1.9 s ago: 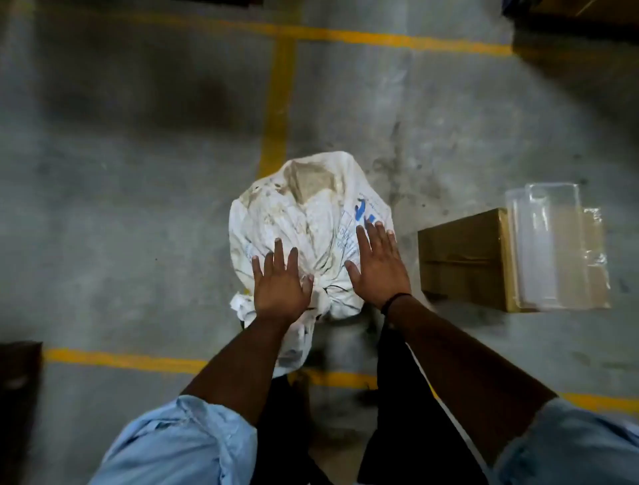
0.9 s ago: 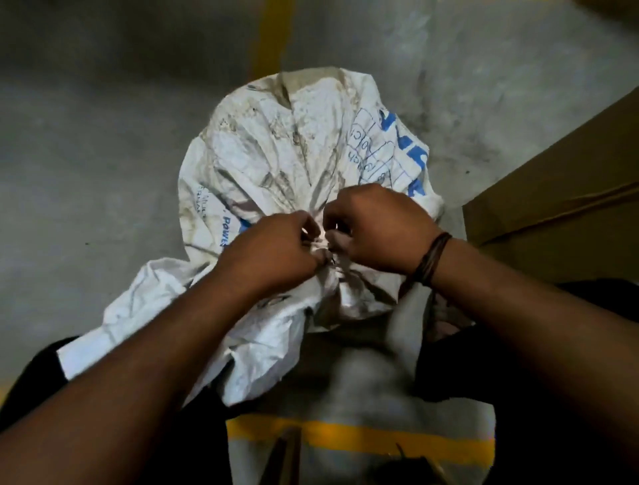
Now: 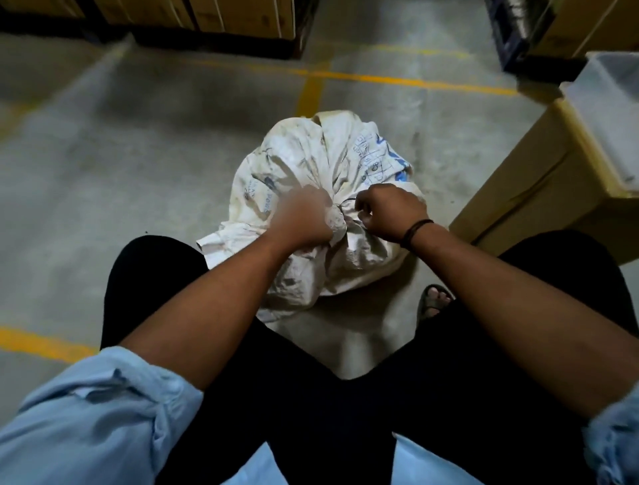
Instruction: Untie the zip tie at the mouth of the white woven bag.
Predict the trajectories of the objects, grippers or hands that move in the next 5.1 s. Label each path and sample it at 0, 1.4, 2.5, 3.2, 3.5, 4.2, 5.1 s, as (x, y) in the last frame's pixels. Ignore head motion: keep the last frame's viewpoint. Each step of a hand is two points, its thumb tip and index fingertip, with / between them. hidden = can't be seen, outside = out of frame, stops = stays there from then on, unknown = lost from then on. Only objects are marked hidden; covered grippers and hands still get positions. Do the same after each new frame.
black zip tie: (346, 202) (343, 206) (350, 219) (354, 225) (353, 225) (343, 224) (341, 199)
left hand: (327, 234)/(328, 205) (341, 211)/(340, 202) (348, 215)/(333, 213) (357, 222)/(334, 208) (355, 223)/(333, 209) (332, 220)/(330, 218) (320, 228)/(332, 205)
right hand: (361, 213)/(355, 209) (354, 205)/(352, 204) (358, 220)/(362, 224) (357, 223)/(364, 224) (358, 226)/(365, 235) (358, 238)/(345, 228) (344, 205)/(344, 201)

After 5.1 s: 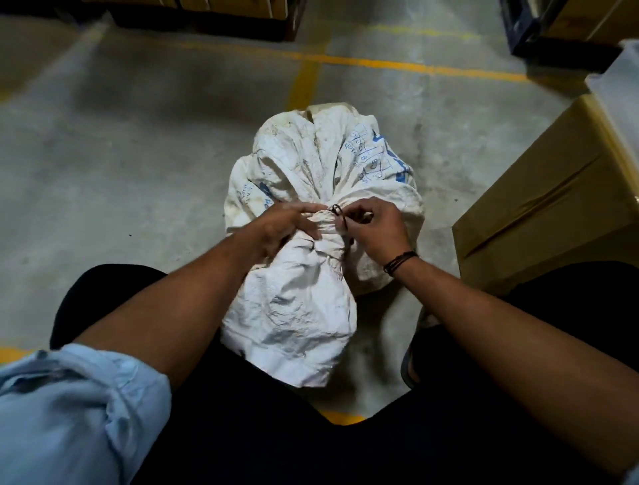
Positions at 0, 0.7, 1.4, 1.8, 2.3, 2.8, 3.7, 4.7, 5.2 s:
black zip tie: (337, 212) (341, 230) (341, 231) (344, 232) (344, 232) (342, 231) (343, 235) (336, 241) (339, 243)
left hand: (314, 245)/(328, 217) (338, 227)/(328, 229) (339, 231)/(332, 231) (344, 232)/(331, 230) (346, 231)/(332, 228) (346, 232)/(332, 228) (346, 233)/(326, 227) (338, 237)/(325, 231) (335, 239)/(326, 235)
right hand: (340, 219)/(341, 215) (358, 203)/(347, 231) (344, 238)/(346, 239) (346, 237)/(349, 233) (347, 237)/(346, 234) (346, 236)/(345, 233) (345, 236)/(341, 239) (337, 251)/(337, 245) (334, 260)/(337, 252)

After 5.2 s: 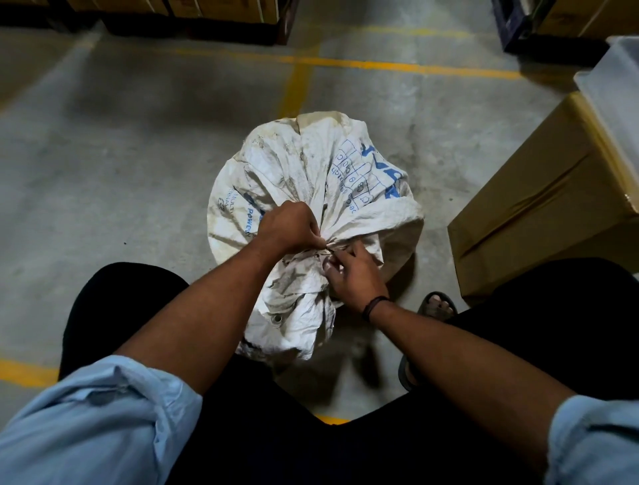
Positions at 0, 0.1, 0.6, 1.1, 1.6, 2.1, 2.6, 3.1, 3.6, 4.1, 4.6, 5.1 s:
left hand: (325, 245)/(315, 241) (326, 243)/(314, 240) (322, 241)/(312, 237) (322, 243)/(313, 240) (326, 243)/(314, 238) (323, 244)/(327, 241) (327, 242)/(329, 235) (327, 242)/(322, 236) (327, 241)/(320, 235) (329, 242)/(314, 237) (326, 244)/(310, 241) (319, 242)/(309, 238)
right hand: (324, 266)/(328, 258) (326, 262)/(329, 252) (326, 257)/(325, 248) (326, 255)/(324, 241) (329, 239)/(332, 244) (332, 242)/(334, 251) (336, 249)/(333, 246) (336, 250)/(331, 246) (336, 251)/(330, 248) (332, 242)/(329, 250) (320, 263)/(322, 250) (324, 255)/(324, 246)

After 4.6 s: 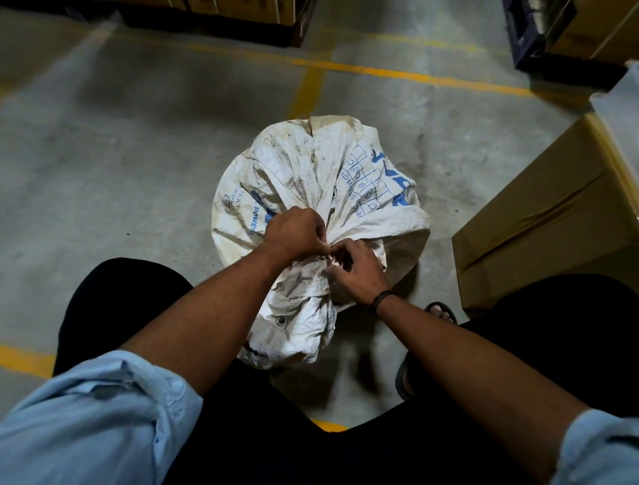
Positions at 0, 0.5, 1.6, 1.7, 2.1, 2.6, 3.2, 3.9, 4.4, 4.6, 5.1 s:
right hand: (327, 267)/(329, 254) (332, 259)/(332, 250) (331, 260)/(333, 258) (332, 260)/(333, 257) (336, 260)/(336, 253) (332, 265)/(335, 261) (334, 263)/(336, 261) (336, 265)/(337, 262) (340, 264)/(338, 262) (341, 265)/(342, 266) (335, 266)/(341, 269)

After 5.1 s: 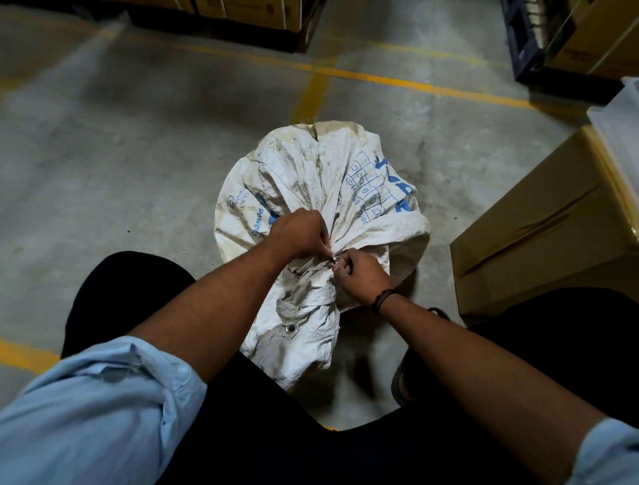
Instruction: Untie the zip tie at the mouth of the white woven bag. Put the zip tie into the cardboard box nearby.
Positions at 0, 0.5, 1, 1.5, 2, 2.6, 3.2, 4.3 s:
black zip tie: (334, 260) (336, 259) (329, 249) (326, 248) (339, 220) (396, 139) (522, 112) hidden
left hand: (332, 256)/(324, 250) (331, 255)/(322, 250) (325, 252)/(320, 252) (321, 252)/(325, 250) (350, 219)/(347, 212) (394, 127)/(391, 129) (500, 88)/(511, 93) outside/(638, 163)
right hand: (335, 268)/(342, 272) (336, 265)/(344, 268) (336, 260)/(331, 252) (335, 263)/(334, 253) (356, 208)/(358, 204) (410, 168)/(409, 167) (568, 155)/(564, 155) outside

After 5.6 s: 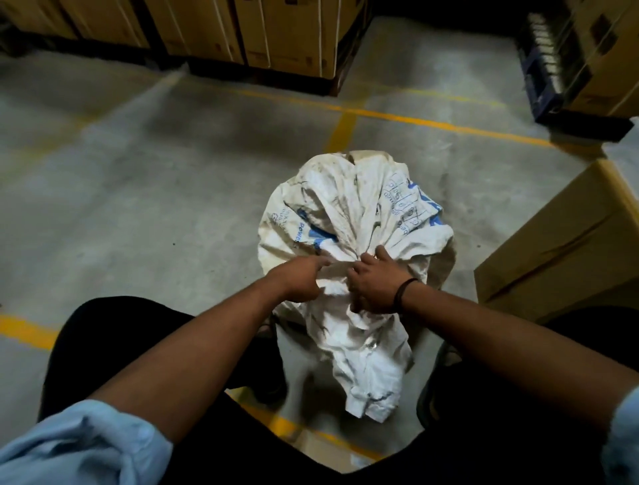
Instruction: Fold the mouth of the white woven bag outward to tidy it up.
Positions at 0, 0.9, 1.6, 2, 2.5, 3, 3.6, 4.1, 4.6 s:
white woven bag: (354, 255) (355, 260) (364, 250) (374, 251) (370, 255) (369, 258) (380, 250) (375, 258) (389, 237)
left hand: (317, 288)/(331, 262) (413, 148)/(420, 157) (468, 243)/(481, 224) (366, 224)/(360, 182) (373, 195)/(385, 156) (358, 209)/(372, 160) (417, 266)/(424, 241) (371, 249)/(392, 245) (347, 152)/(335, 135)
right hand: (352, 302)/(353, 275) (396, 232)/(419, 192) (473, 165)/(470, 176) (469, 185)/(492, 172) (437, 212)/(446, 199) (432, 228)/(439, 182) (489, 213)/(505, 199) (418, 228)/(414, 210) (434, 245)/(456, 209)

